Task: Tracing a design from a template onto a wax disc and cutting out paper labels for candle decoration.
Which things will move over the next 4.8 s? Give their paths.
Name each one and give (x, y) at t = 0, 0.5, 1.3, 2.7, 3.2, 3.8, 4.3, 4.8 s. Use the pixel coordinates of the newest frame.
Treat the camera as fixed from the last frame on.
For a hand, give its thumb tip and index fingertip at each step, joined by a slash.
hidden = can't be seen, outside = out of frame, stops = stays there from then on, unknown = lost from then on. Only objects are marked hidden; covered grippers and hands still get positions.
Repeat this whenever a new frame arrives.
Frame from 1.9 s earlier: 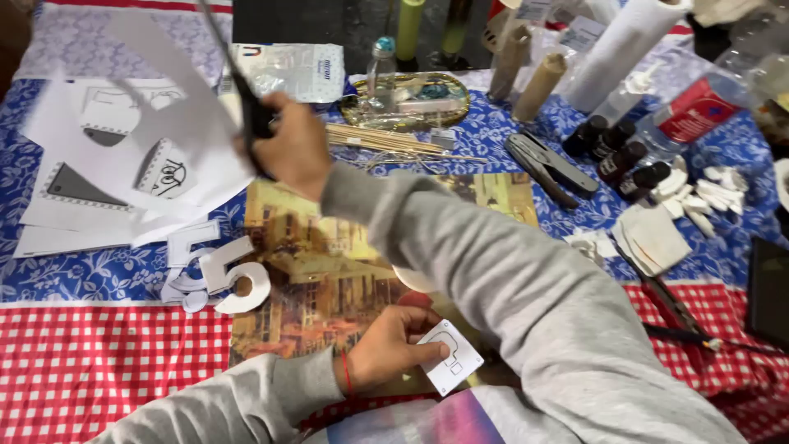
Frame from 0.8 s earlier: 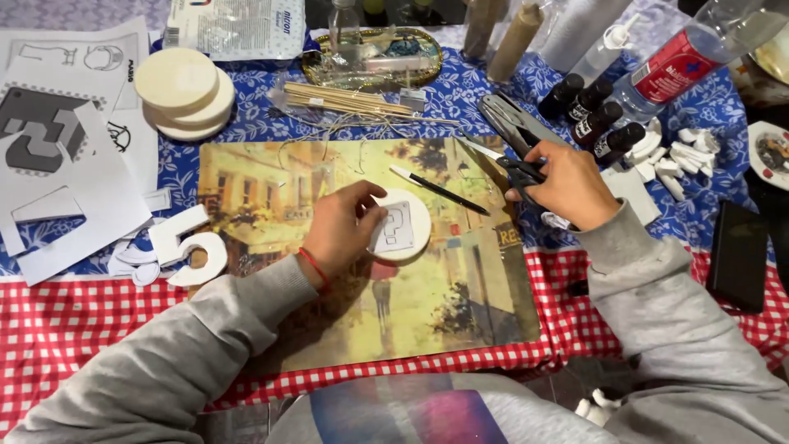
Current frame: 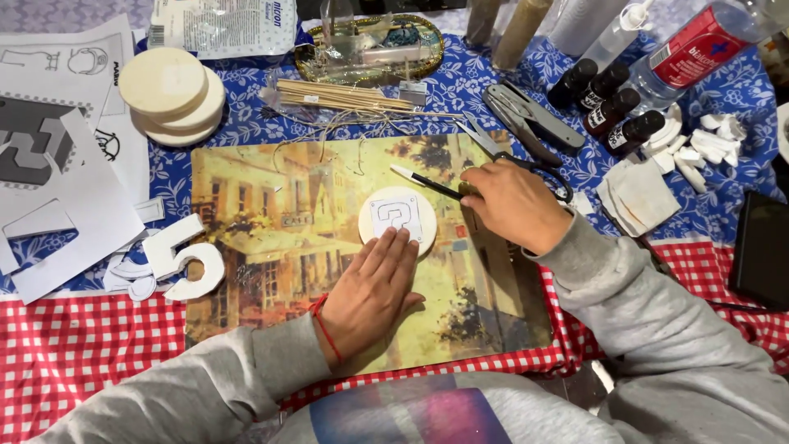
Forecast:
black pen with white cap: (434, 185) (501, 144) (486, 200) (469, 183) (446, 177) (438, 183) (437, 185) (447, 179)
left hand: (421, 299)/(411, 244) (407, 264)/(406, 232) (411, 253)/(419, 221) (417, 272)/(417, 227) (426, 277)/(420, 233) (439, 275)/(426, 230) (438, 272)/(421, 242) (440, 274)/(422, 232)
right hand: (467, 200)/(468, 182) (477, 167)/(489, 154) (457, 183)/(444, 175) (424, 186)/(411, 181) (413, 197)/(408, 188) (405, 201)/(402, 194) (403, 203)/(401, 194) (412, 197)/(413, 192)

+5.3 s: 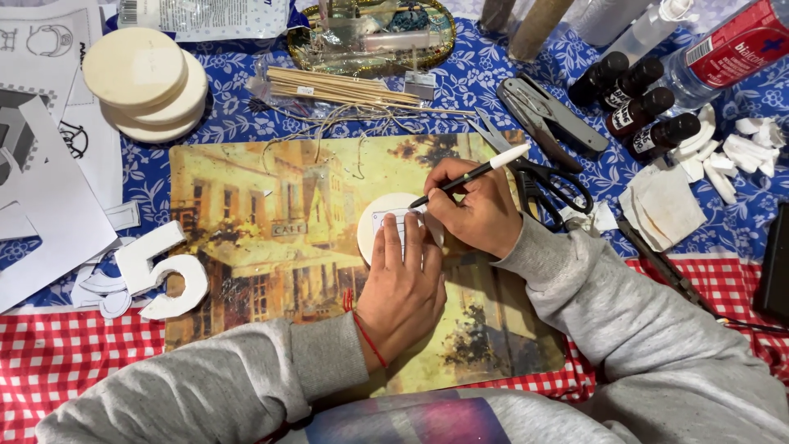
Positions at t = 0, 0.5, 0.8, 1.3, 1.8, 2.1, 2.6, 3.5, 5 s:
black pen with white cap: (469, 176) (497, 167) (495, 189) (488, 191) (492, 188) (524, 166) (507, 199) (498, 203) (489, 212)
left hand: (437, 276)/(422, 236) (414, 257)/(420, 230) (415, 249)/(418, 231) (418, 246)/(419, 224) (419, 249)/(417, 226) (420, 247)/(418, 217) stops
right hand: (433, 193)/(434, 190) (456, 180)/(454, 182) (455, 197)/(454, 196) (449, 199)/(450, 194) (453, 200)/(453, 196) (471, 174)/(467, 172) (458, 206)/(458, 203) (452, 216)/(452, 212) (449, 242)/(449, 239)

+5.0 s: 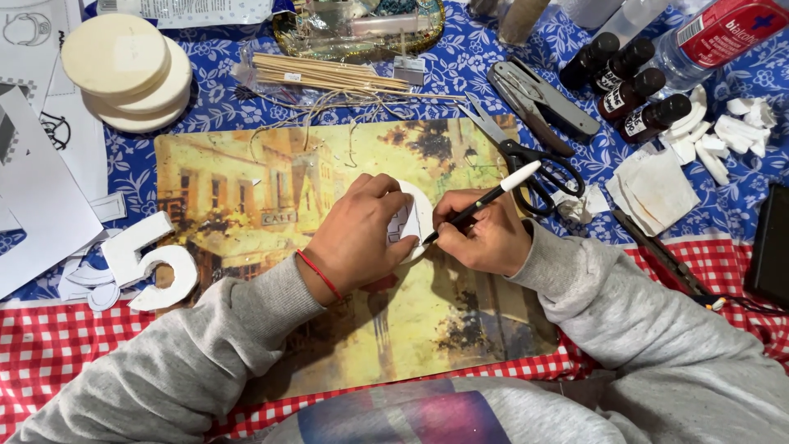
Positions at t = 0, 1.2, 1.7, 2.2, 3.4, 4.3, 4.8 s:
black pen with white cap: (481, 202) (483, 204) (470, 206) (471, 210) (445, 236) (463, 220) (450, 229)
left hand: (412, 242)/(407, 204) (408, 239)/(404, 207) (403, 242)/(406, 206) (397, 243)/(408, 206) stops
right hand: (441, 233)/(441, 230) (441, 235)/(441, 234) (430, 237)/(428, 234) (431, 240)/(429, 236) (409, 257)/(400, 247) (421, 247)/(416, 241) (407, 250)/(405, 241)

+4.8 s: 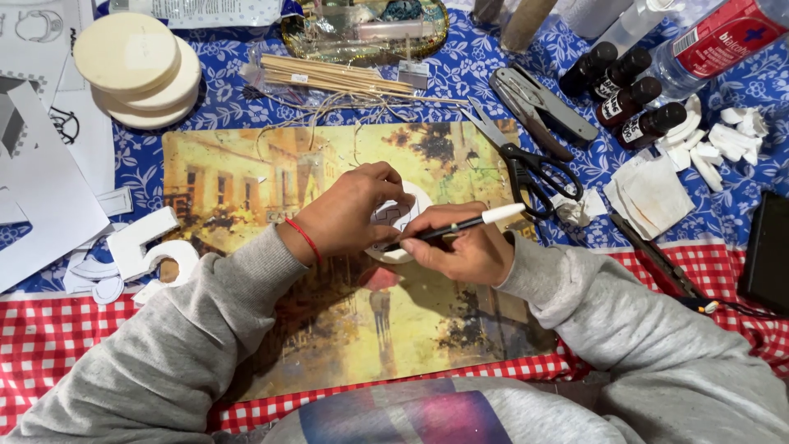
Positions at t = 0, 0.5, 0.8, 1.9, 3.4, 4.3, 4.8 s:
small square question-mark paper template: (394, 218) (395, 219) (394, 219) (395, 218) (384, 213) (379, 223) (375, 221)
black pen with white cap: (454, 227) (444, 227) (452, 223) (449, 227) (443, 244) (436, 204) (404, 189)
left hand: (399, 237)/(411, 204) (398, 235)/(410, 204) (397, 237)/(410, 202) (396, 234)/(410, 203) (388, 269)/(391, 250) (452, 297)/(417, 269) (454, 300)/(416, 269)
right hand: (411, 246)/(409, 238) (402, 251)/(403, 241) (413, 244)/(412, 238) (405, 246)/(408, 239) (417, 245)/(421, 230) (382, 236)/(367, 227) (383, 243)/(373, 242)

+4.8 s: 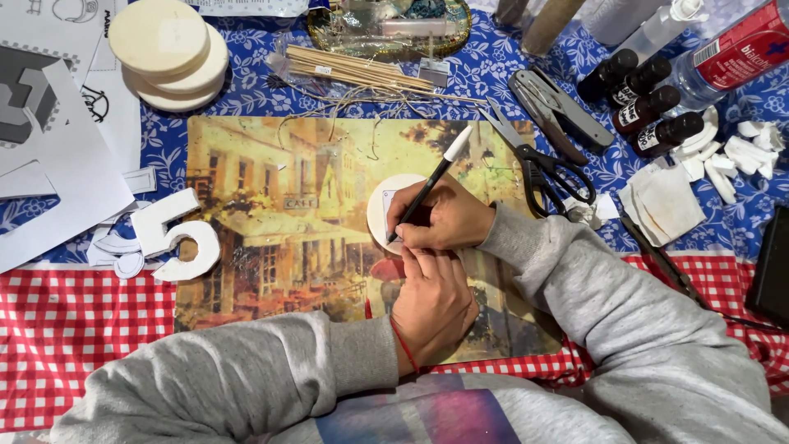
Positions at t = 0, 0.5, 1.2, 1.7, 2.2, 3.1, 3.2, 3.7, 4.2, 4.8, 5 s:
black pen with white cap: (430, 183) (426, 182) (436, 176) (442, 172) (450, 187) (444, 191) (444, 187) (451, 174) stops
left hand: (472, 297)/(436, 264) (473, 298)/(434, 268) (473, 298)/(435, 253) (471, 300)/(433, 258) (466, 295)/(438, 246) stops
right hand: (406, 235)/(397, 233) (398, 233)/(393, 230) (404, 225)/(395, 221) (403, 214)/(395, 211) (411, 220)/(402, 219) (408, 229)/(400, 226) (405, 223)/(401, 220) (405, 200)/(402, 197) stops

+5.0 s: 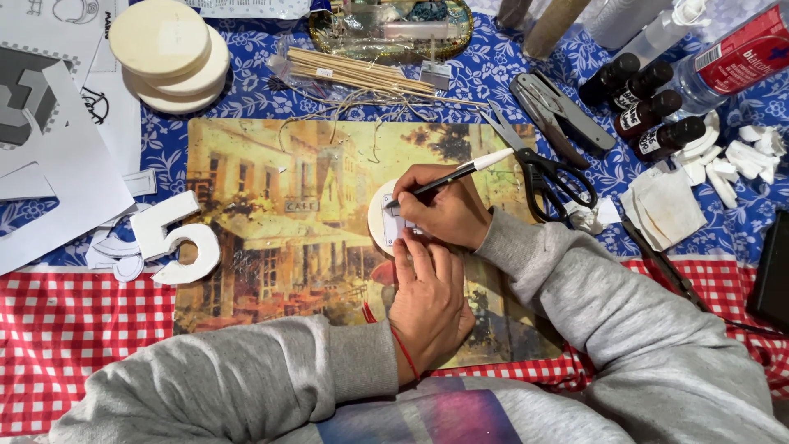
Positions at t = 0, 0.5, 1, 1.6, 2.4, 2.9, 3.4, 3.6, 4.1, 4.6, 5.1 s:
small square question-mark paper template: (399, 220) (396, 218) (396, 216) (396, 216) (404, 218) (405, 217) (405, 216) (409, 217) (448, 231) (494, 198) (494, 198)
black pen with white cap: (449, 176) (447, 185) (441, 190) (437, 189) (452, 173) (456, 168) (456, 168) (487, 173) (451, 228) (540, 175) (514, 234)
left hand: (460, 302)/(434, 253) (459, 302)/(435, 251) (459, 299)/(436, 253) (458, 296)/(437, 249) (463, 294)/(441, 261) (461, 293)/(440, 262) (463, 294)/(441, 260) (464, 303)/(443, 260) (448, 275)/(416, 251) (410, 265)/(394, 169) (413, 270)/(396, 169)
right hand: (403, 199)/(400, 197) (404, 214)/(400, 211) (404, 228)/(396, 227) (405, 233)/(396, 230) (404, 193)/(402, 192) (408, 185)/(406, 187) (408, 184)/(406, 187) (433, 157)/(420, 151) (458, 224)/(439, 194) (480, 140)/(479, 118) (454, 242)/(451, 233)

